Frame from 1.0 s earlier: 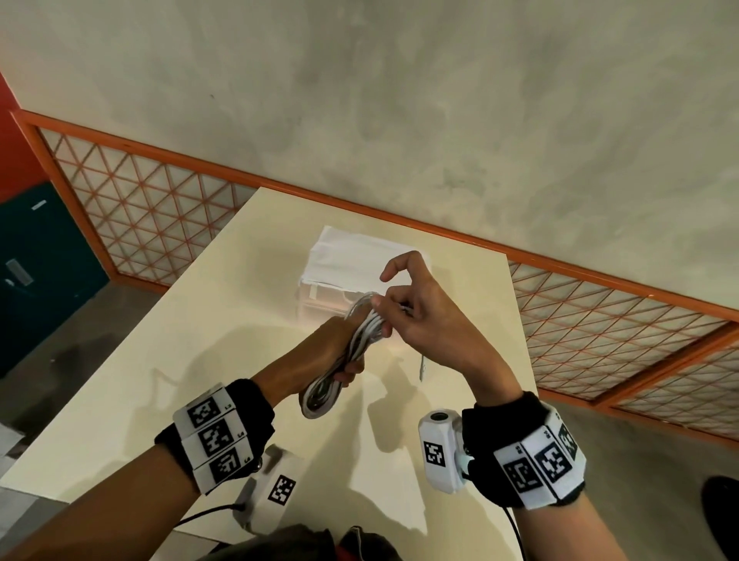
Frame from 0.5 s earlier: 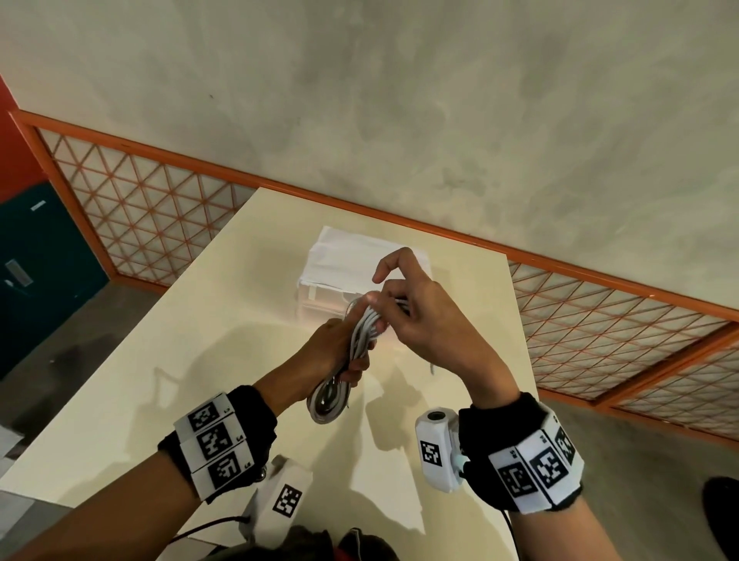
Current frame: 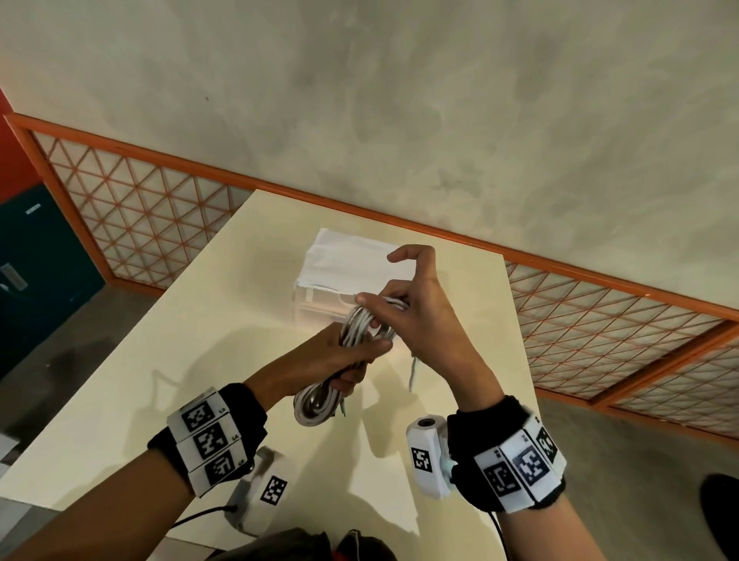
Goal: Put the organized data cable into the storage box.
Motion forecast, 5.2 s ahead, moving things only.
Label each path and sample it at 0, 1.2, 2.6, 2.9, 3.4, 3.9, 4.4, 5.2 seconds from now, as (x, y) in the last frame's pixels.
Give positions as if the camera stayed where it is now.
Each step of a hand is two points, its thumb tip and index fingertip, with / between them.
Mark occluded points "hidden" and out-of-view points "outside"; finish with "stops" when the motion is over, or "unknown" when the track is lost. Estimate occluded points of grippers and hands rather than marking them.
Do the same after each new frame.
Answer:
coiled white data cable: (343, 361) (345, 327) (358, 335) (359, 337) (351, 342) (353, 355) (352, 366) (396, 377)
clear plastic storage box drawer: (333, 320) (333, 320) (333, 320) (333, 320) (333, 320) (333, 320) (333, 320) (355, 315)
left hand: (396, 337)/(365, 360) (365, 285)/(378, 311) (386, 316)/(385, 322) (387, 318)/(383, 316) (350, 271)/(353, 276) (352, 282)/(340, 301) (344, 308)/(335, 318) (336, 310)/(356, 329)
right hand: (360, 294)/(392, 264) (373, 293)/(355, 310) (331, 356)/(331, 330) (334, 359)/(336, 347) (331, 367)/(338, 365) (336, 377)/(350, 375) (333, 385)/(350, 376) (377, 378)/(389, 389)

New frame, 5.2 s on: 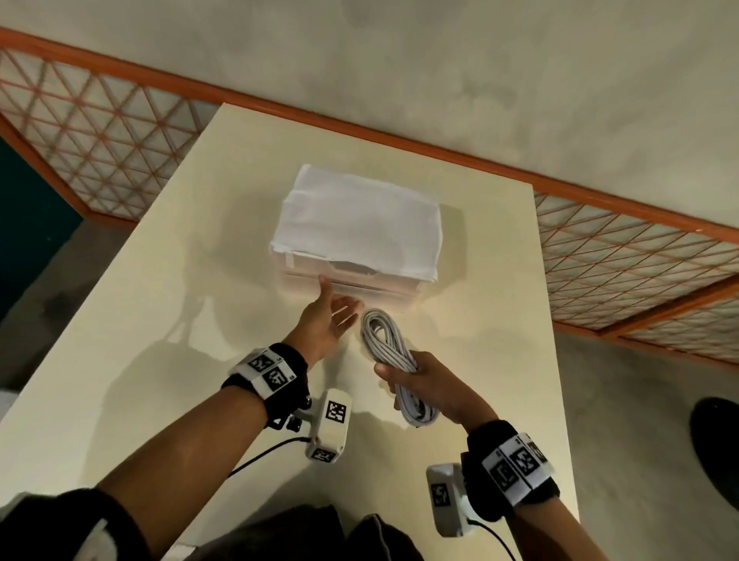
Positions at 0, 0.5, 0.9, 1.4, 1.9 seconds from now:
coiled white data cable: (398, 365) (394, 333) (354, 323) (357, 313) (360, 312)
clear plastic storage box drawer: (346, 294) (331, 316) (311, 336) (311, 331) (310, 327)
left hand: (326, 275)/(351, 297) (322, 312)/(343, 332) (312, 334)/(333, 356) stops
right hand: (375, 368)/(389, 380) (373, 338)/(374, 336) (323, 328)/(339, 331) (329, 307)/(353, 284) (330, 314)/(372, 295)

